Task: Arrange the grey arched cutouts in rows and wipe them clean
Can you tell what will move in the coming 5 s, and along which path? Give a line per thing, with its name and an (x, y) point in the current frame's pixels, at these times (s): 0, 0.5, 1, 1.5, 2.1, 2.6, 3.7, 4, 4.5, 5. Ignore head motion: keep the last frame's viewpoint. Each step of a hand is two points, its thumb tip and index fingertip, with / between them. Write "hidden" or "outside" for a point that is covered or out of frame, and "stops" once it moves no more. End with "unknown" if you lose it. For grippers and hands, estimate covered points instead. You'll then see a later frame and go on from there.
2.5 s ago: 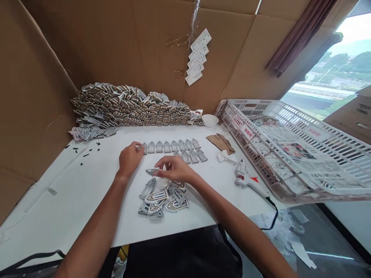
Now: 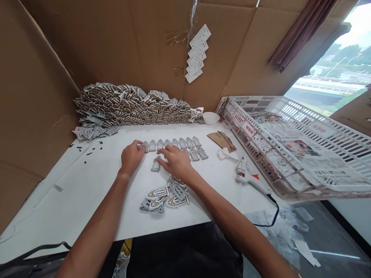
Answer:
grey arched cutout: (157, 164) (159, 159) stops
grey arched cutout: hidden hidden hidden (156, 197) (153, 183) (154, 161) (150, 166) (149, 162) (152, 159) (151, 158)
right hand: (156, 160)/(158, 155) (159, 167)/(159, 161) (161, 163)/(161, 156) (157, 203)/(150, 187) (152, 186)/(145, 175) (155, 162)/(153, 152) (151, 174)/(145, 170) (153, 168)/(148, 168) (153, 165)/(150, 164) (160, 211)/(155, 197)

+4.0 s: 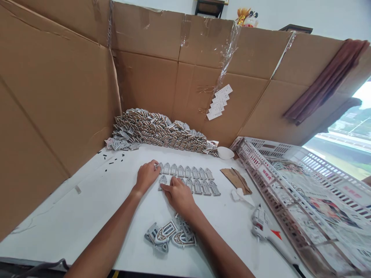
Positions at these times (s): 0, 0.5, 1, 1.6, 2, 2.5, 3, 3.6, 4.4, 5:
grey arched cutout: (166, 232) (166, 232) (166, 232) (169, 190) (148, 193) (151, 182) (154, 178) stops
left hand: (157, 167)/(158, 165) (158, 166)/(158, 165) (158, 167)/(159, 165) (155, 161)/(155, 161) (145, 156)/(146, 158) (145, 157)/(145, 158) (147, 159)/(148, 159) (157, 165)/(158, 162) (161, 162)/(160, 161) (161, 162)/(160, 162)
right hand: (165, 190)/(161, 189) (167, 188)/(163, 185) (167, 243)/(163, 224) (168, 194)/(168, 191) (152, 196)/(147, 198) (151, 189)/(150, 189) (155, 186)/(154, 186) (193, 173)/(191, 171) (189, 174)/(187, 172) (191, 183)/(189, 182)

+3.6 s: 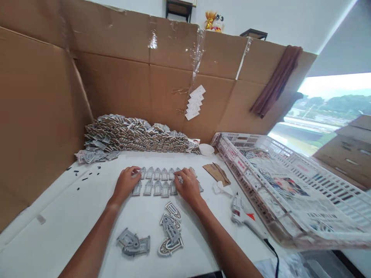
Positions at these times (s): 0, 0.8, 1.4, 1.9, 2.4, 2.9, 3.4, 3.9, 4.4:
grey arched cutout: (173, 210) (173, 210) (173, 210) (170, 208) (176, 205) (203, 199) (207, 199) (208, 196) (202, 201)
right hand: (176, 176)/(174, 175) (172, 178)/(170, 176) (174, 187)/(172, 186) (167, 211)/(172, 201) (173, 204)/(168, 194) (206, 199)/(213, 206) (208, 202)/(211, 208) (209, 200)/(211, 203) (204, 203)/(206, 207)

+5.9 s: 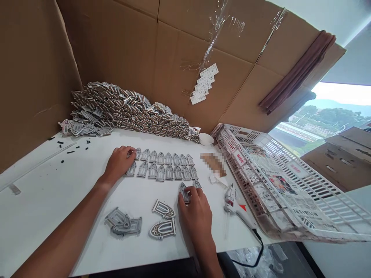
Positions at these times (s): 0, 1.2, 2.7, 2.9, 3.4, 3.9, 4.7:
grey arched cutout: (163, 209) (159, 207) (175, 191) stops
grey arched cutout: (163, 229) (163, 229) (163, 229) (161, 231) (165, 210) (162, 201) (168, 193)
right hand: (183, 195)/(185, 193) (161, 210)/(155, 196) (168, 222)/(167, 203) (172, 241)/(156, 223) (171, 215)/(165, 205) (169, 201)/(166, 201) (165, 199)/(164, 191)

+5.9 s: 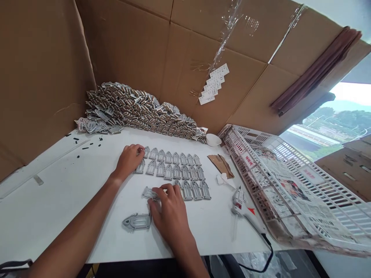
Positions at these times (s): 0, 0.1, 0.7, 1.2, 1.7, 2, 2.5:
grey arched cutout: (152, 194) (153, 193) (160, 192) (164, 190) stops
right hand: (155, 202)/(153, 191) (160, 201)/(152, 191) (159, 203)/(158, 201) (171, 200)/(166, 198) (173, 200)/(169, 199) (172, 201)/(168, 201) (146, 231)/(140, 224)

